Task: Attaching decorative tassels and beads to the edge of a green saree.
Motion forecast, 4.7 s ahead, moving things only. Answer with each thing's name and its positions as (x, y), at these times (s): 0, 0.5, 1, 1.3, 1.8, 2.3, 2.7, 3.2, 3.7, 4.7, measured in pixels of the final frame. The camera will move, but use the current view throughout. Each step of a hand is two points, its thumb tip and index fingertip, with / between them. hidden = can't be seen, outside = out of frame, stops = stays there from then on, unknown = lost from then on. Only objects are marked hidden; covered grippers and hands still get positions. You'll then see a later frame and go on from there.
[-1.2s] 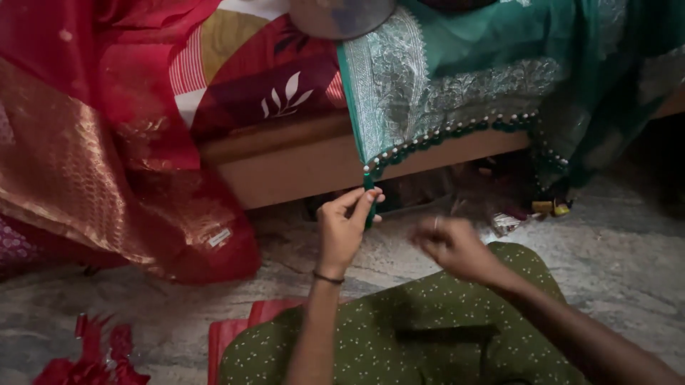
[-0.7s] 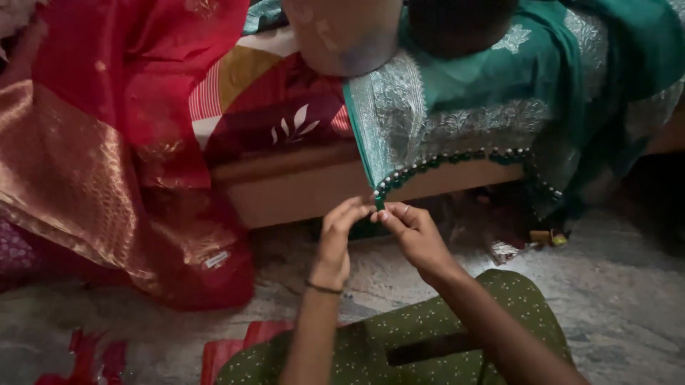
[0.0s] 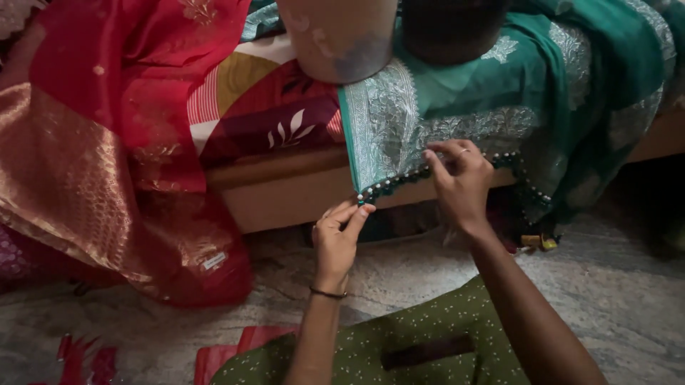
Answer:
left hand: (365, 208)/(368, 207) (363, 204)/(363, 202) (363, 203)/(366, 201) (364, 205)/(367, 202) (366, 207)/(368, 206) (362, 208)/(371, 207) (364, 210)/(369, 210) (364, 214)/(355, 211) (361, 212)/(368, 213) (359, 209)/(361, 211)
right hand: (433, 153)/(435, 144) (482, 272)/(481, 273) (545, 339)/(565, 356) (633, 280)/(644, 303) (525, 297)/(515, 295) (379, 207)/(378, 204) (383, 201)/(377, 196) (343, 205)/(335, 190) (387, 212)/(375, 202) (385, 212)/(371, 204)

